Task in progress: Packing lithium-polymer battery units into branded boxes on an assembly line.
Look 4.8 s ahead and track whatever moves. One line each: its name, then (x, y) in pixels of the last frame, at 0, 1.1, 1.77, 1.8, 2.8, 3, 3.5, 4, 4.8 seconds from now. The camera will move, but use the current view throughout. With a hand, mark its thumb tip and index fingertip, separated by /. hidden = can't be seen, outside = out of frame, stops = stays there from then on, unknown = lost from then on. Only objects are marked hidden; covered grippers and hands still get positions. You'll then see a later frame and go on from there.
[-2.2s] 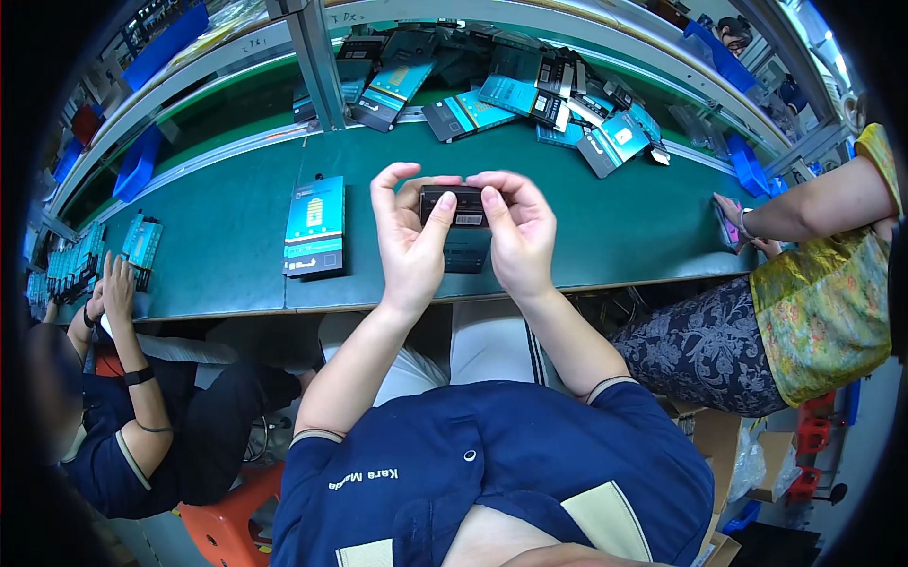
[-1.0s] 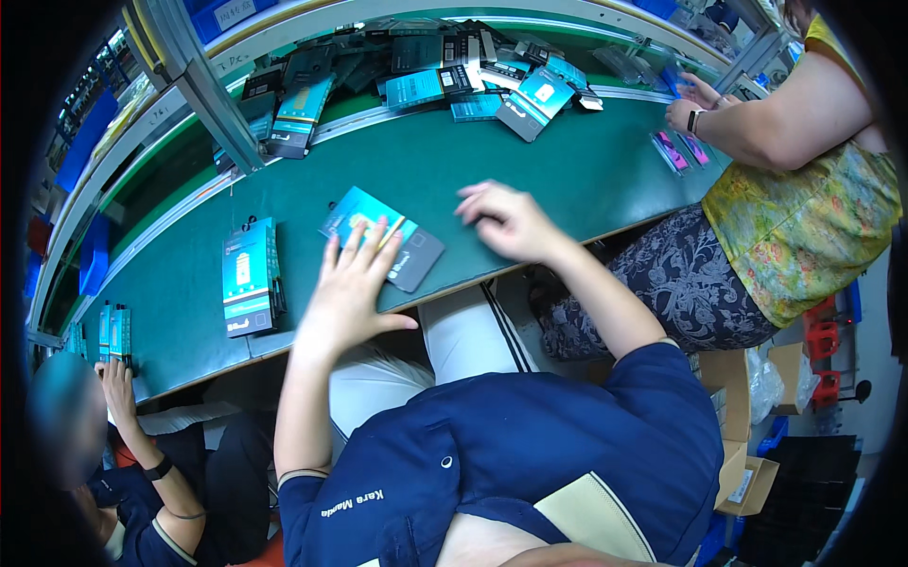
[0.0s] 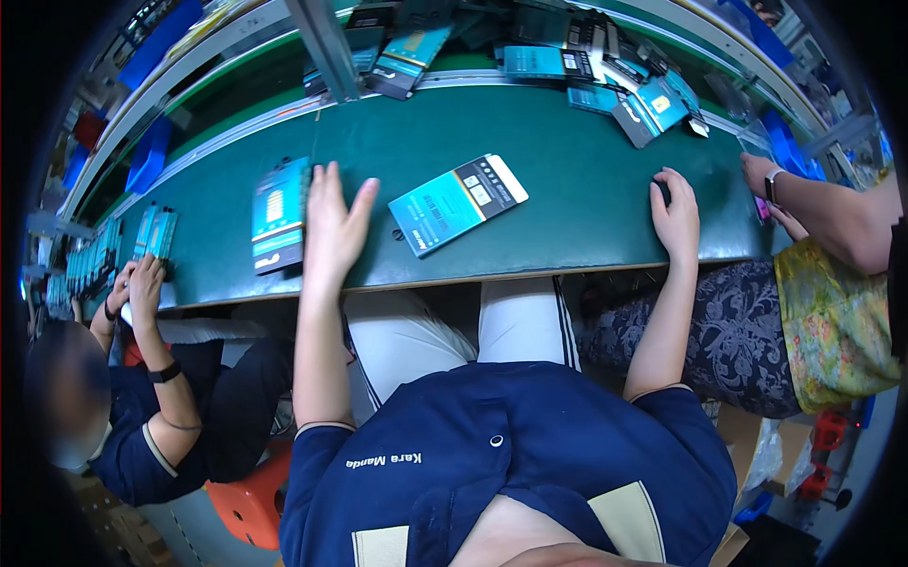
teal and black battery box: (279, 217) (257, 220) stops
teal and black battery box: (299, 227) (275, 223) stops
teal and black battery box: (454, 204) (480, 207) (501, 229) (501, 229) (481, 196) (481, 198) (241, 187) (238, 213) (238, 213)
teal and black battery box: (648, 112) (648, 112) (648, 112) (648, 112) (648, 112) (648, 112) (648, 112) (485, 260) (468, 227)
pink battery in clear tray: (762, 207) (762, 207) (551, 233) (540, 239) hidden hidden hidden hidden hidden
pink battery in clear tray: (786, 212) (786, 212) (786, 212) (786, 212) (786, 212) (786, 212) (786, 212) (786, 212) (542, 227)
left hand: (371, 185)/(332, 167) (470, 243)/(464, 193) (504, 259)/(497, 190) (501, 259)/(499, 191) (469, 173)/(438, 147) (467, 174)/(447, 149) (242, 198)/(223, 186) (457, 275)/(477, 212) (467, 261)/(460, 197)
right hand: (658, 186)/(661, 178) (669, 186)/(671, 183) (571, 254)/(562, 224) (565, 247)/(553, 218) (511, 167)/(523, 149) (483, 195)/(522, 171) (570, 138)/(592, 100) (560, 271)/(528, 252) (562, 248)/(578, 226)

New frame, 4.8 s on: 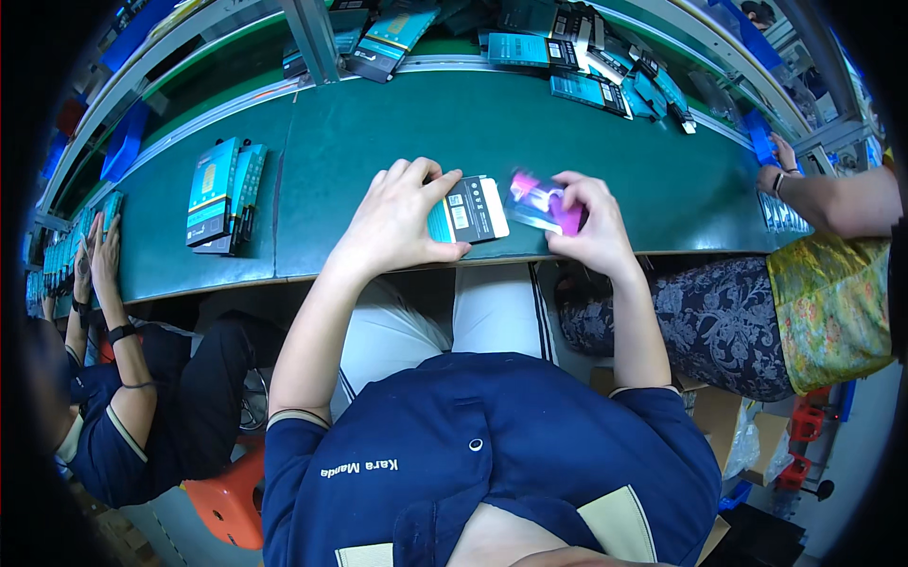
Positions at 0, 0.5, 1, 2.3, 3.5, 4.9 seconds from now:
teal and black battery box: (241, 196) (241, 196) (241, 196) (139, 206) hidden hidden
teal and black battery box: (253, 201) (253, 201) (253, 201) (148, 206) hidden hidden
teal and black battery box: (211, 191) (211, 191) (211, 191) (132, 209) hidden hidden
teal and black battery box: (454, 213) (448, 174) (438, 184) (124, 202) hidden hidden
left hand: (455, 246)/(449, 179) (462, 164)/(411, 128) (400, 154)/(385, 136) (149, 222)/(118, 221) outside outside
right hand: (554, 234)/(570, 212) (482, 149)/(462, 131) (443, 182)/(473, 161) (350, 274)/(356, 262) (352, 260)/(340, 195) (357, 254)/(340, 196)

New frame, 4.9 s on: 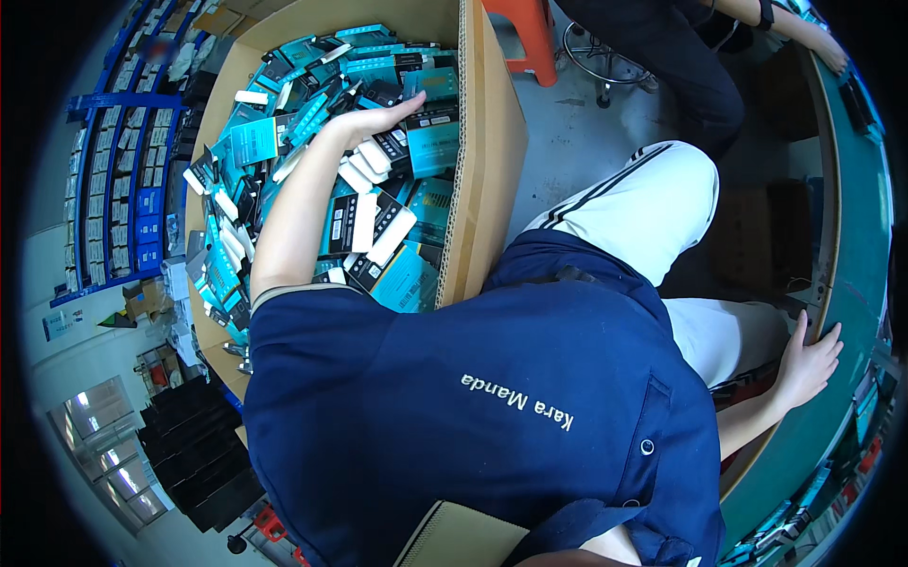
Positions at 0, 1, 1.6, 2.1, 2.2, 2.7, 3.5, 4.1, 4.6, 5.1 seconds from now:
bunch of empty teal boxes: (397, 142) (393, 158) (407, 103) (421, 80) (422, 75) (419, 85) (332, 48) (852, 379) (840, 433) (840, 433)
left hand: (419, 109)/(410, 117) (386, 155)/(407, 125) (423, 90)/(430, 93) (430, 59)/(448, 73) (430, 58)/(453, 70) (418, 68)/(446, 74) (304, 44)/(314, 39) (834, 351)/(880, 402) (812, 364)/(838, 381) (384, 118)/(365, 88)

